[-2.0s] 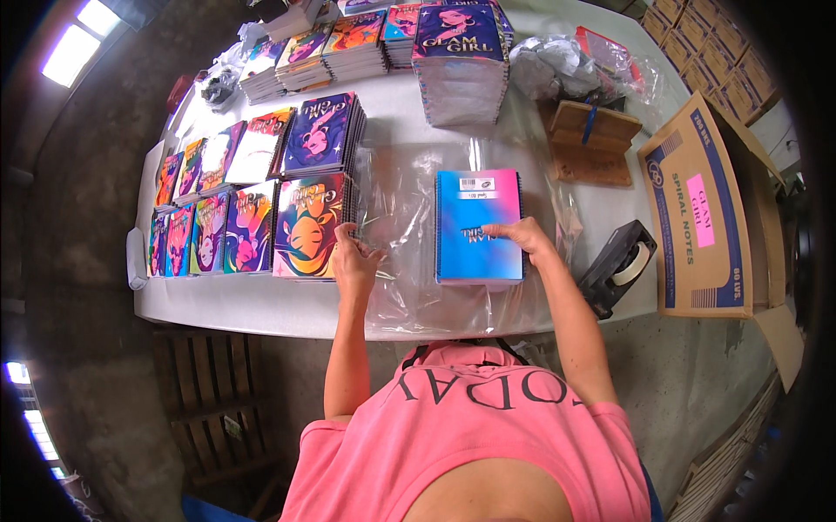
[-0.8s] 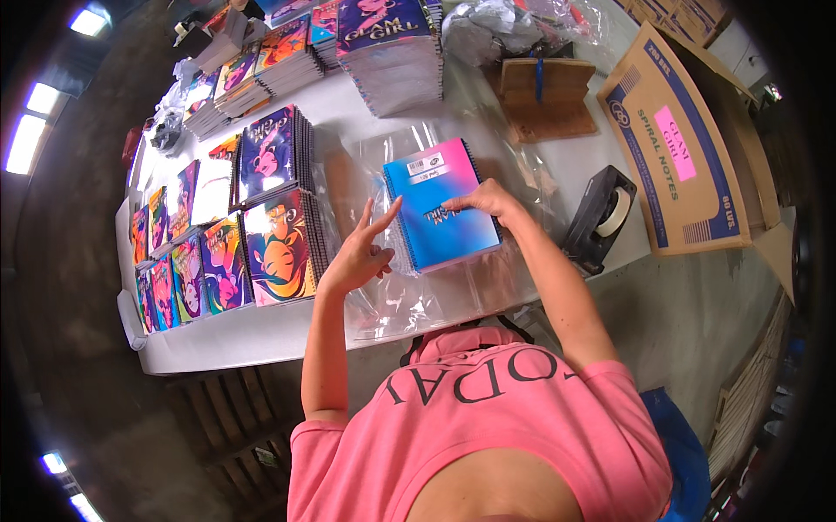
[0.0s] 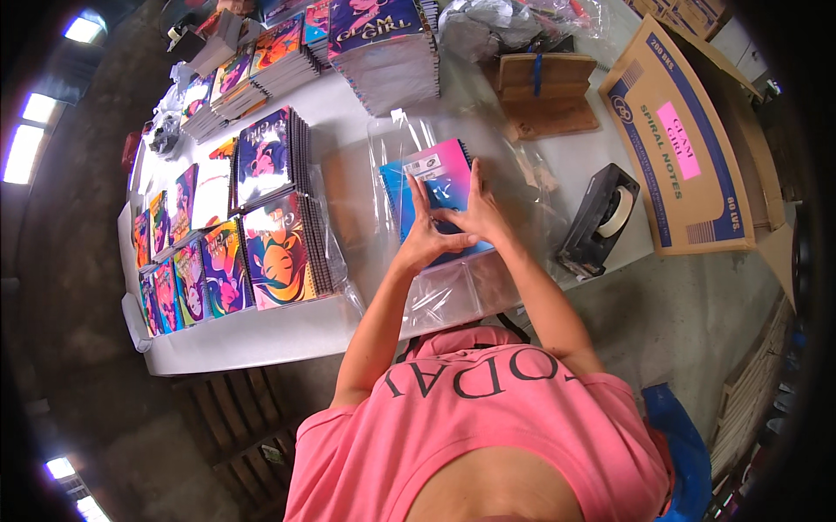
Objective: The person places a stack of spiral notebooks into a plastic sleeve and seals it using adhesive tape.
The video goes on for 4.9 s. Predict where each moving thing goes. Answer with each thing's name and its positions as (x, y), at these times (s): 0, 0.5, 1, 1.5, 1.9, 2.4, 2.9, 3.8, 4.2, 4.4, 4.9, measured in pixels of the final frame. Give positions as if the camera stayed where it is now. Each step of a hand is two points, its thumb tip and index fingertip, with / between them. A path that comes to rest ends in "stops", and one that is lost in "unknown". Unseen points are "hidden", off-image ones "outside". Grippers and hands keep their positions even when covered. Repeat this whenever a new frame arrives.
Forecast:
clear plastic sleeve: (440, 219) (440, 221) (437, 216) (454, 222) (456, 217) (466, 212) (466, 212) (461, 212) (450, 212) stops
left hand: (467, 235)/(408, 177) (400, 142)/(382, 119) (443, 248)/(430, 200) (448, 246)/(430, 196) stops
right hand: (434, 211)/(480, 162) (443, 219)/(481, 167) (445, 218)/(482, 170) (532, 220)/(559, 205) (538, 206)/(545, 204) (549, 188)/(555, 189) (549, 190)/(564, 184) (547, 193)/(550, 190) (458, 249)/(455, 215) (500, 259)/(496, 219) (502, 183)/(501, 155)

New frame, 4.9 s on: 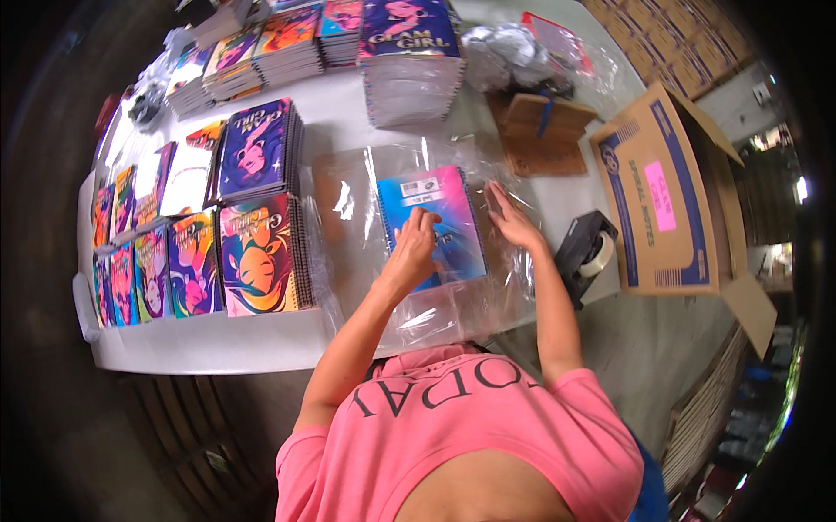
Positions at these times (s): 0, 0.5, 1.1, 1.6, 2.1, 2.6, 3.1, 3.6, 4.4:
strip of clear tape: hidden hidden hidden hidden hidden (561, 311) (575, 335) (406, 218) hidden
left hand: (437, 266)/(438, 221) (439, 262)/(441, 224) (445, 269)/(411, 204) (446, 253)/(416, 194) (425, 245)/(419, 203) (425, 247)/(415, 203) (424, 248)/(415, 202) (425, 249)/(412, 193) (424, 249)/(411, 193)
right hand: (488, 211)/(489, 184) (442, 134)/(438, 107) (457, 222)/(449, 217) (436, 237)/(406, 204) (438, 345)/(432, 317) (578, 288)/(573, 291) (572, 328)/(572, 324) (406, 218)/(413, 165) (604, 330)/(584, 129)

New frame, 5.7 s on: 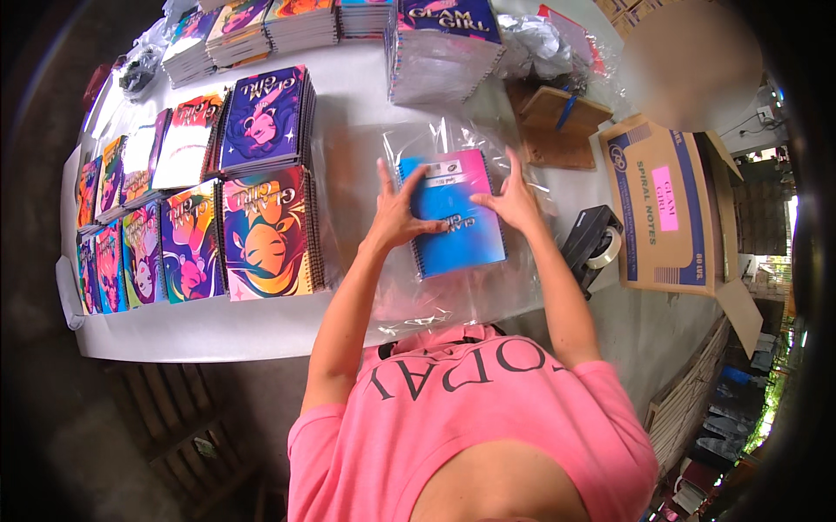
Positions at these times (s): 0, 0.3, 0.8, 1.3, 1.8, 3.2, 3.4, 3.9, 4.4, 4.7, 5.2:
stack of blue and pink spiral notebooks: (451, 213) (457, 214) (456, 227) (452, 226) (455, 228) (475, 221) (470, 222) (465, 219) (460, 224) (458, 224) (456, 231)
clear plastic sleeve: (451, 218) (457, 217) (456, 232) (452, 229) (455, 231) (472, 226) (468, 228) (463, 224) (459, 227) (457, 226) (454, 222)
left hand: (443, 230)/(414, 168) (454, 239)/(365, 169) (463, 264)/(373, 187) (425, 273)/(375, 227) (398, 280)/(431, 249) (404, 294)/(473, 239) (405, 293)/(477, 252) (406, 280)/(471, 249) (451, 268)/(455, 236) (474, 233)/(464, 196) (439, 198)/(408, 156)
right hand: (470, 200)/(495, 152) (487, 218)/(503, 174) (478, 259)/(504, 182) (483, 275)/(518, 200) (489, 272)/(509, 218) (577, 308)/(579, 311) (574, 276)/(572, 261) (521, 230)/(519, 145) (483, 276)/(483, 229) (484, 256)/(485, 229) (470, 195)/(485, 169)

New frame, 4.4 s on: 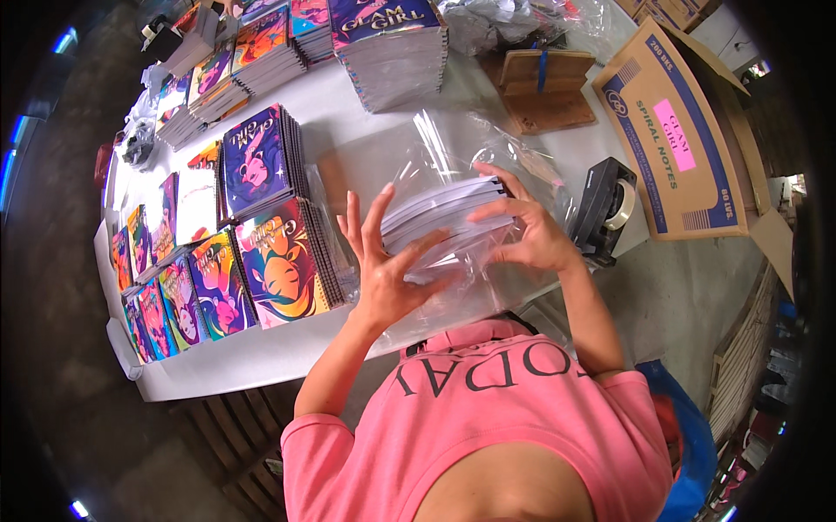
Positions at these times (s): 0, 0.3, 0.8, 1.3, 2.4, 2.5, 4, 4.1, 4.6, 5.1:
strip of clear tape: hidden hidden hidden hidden hidden hidden (470, 255) (446, 245) (455, 263) hidden
left hand: (447, 264)/(440, 233) (449, 228)/(428, 194) (420, 198)/(384, 164) (428, 207)/(417, 204) (437, 248)/(446, 197) (434, 246)/(450, 201) (440, 251)/(433, 254) (437, 253)/(439, 247) (468, 241)/(450, 148) (505, 228)/(489, 131)
right hand: (482, 265)/(472, 218) (478, 246)/(473, 217) (448, 188)/(460, 157) (446, 199)/(441, 150) (468, 226)/(456, 222) (473, 234)/(459, 230) (478, 244)/(464, 265) (450, 243)/(445, 270) (435, 279)/(450, 298) (422, 343)/(407, 325)

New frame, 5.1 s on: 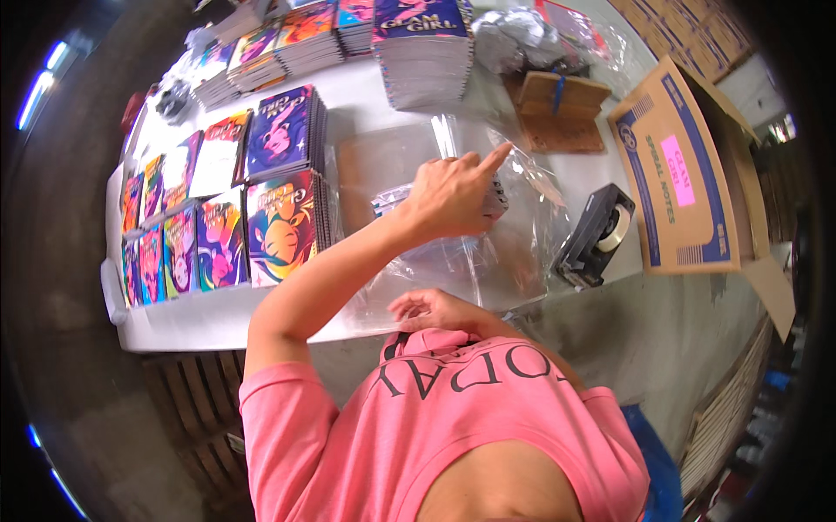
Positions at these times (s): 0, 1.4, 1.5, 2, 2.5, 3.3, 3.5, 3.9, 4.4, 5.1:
clear plastic sleeve: (440, 213) (435, 220) (435, 220) (444, 225) (456, 228) (440, 227) (440, 228) (445, 212) stops
left hand: (497, 224)/(495, 134) (412, 283)/(392, 271) (392, 305)/(342, 270) (462, 253)/(466, 150) (461, 164)/(476, 160) (396, 286)/(417, 237) (405, 281)/(450, 224) (403, 281)/(453, 218) (399, 285)/(471, 233) (403, 281)/(476, 232)
right hand: (402, 329)/(391, 311) (542, 239)/(556, 172) (506, 267)/(520, 200) (518, 255)/(525, 227) (527, 269)/(537, 238) (491, 265)/(449, 251) (502, 258)/(467, 236) (421, 134)/(414, 132) (608, 280)/(601, 282) (518, 234)/(528, 171)

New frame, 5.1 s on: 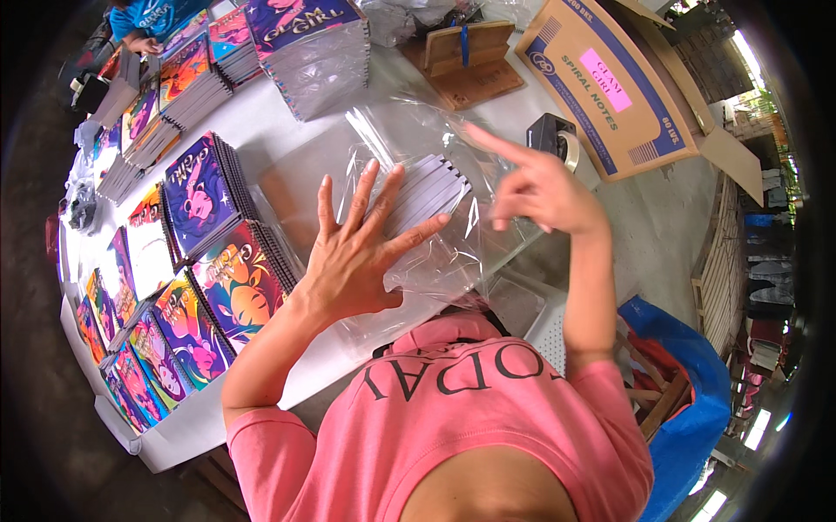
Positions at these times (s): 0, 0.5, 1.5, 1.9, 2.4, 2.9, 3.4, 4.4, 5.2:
stack of blue and pink spiral notebooks: (410, 205) (412, 213) (397, 208) (398, 218) (399, 208) (401, 204) (402, 208) (406, 194) (412, 208)
clear plastic sleeve: (410, 215) (412, 217) (390, 204) (394, 214) (399, 210) (404, 207) (403, 211) (407, 197) (400, 212)
open cardboard box: (615, 82) (615, 82) (615, 82) (615, 82) (615, 82) (615, 82) (615, 82) (615, 82) (655, 72)
strip of clear tape: hidden hidden hidden hidden hidden (563, 199) (588, 232) (433, 231) hidden
left hand: (391, 295)/(447, 219) (388, 282)/(414, 218) (386, 190)/(316, 151) (385, 218)/(367, 190) (403, 242)/(415, 229) (399, 240)/(418, 226) (403, 252)/(422, 235) (434, 233)/(391, 160) (422, 221)/(399, 168)
right hand: (492, 204)/(474, 136) (462, 221)/(426, 211) (398, 191)/(393, 180) (407, 190)/(389, 188) (506, 219)/(496, 189) (573, 192)/(559, 194) (584, 229)/(584, 228) (437, 238)/(454, 243) (698, 92)/(701, 82)

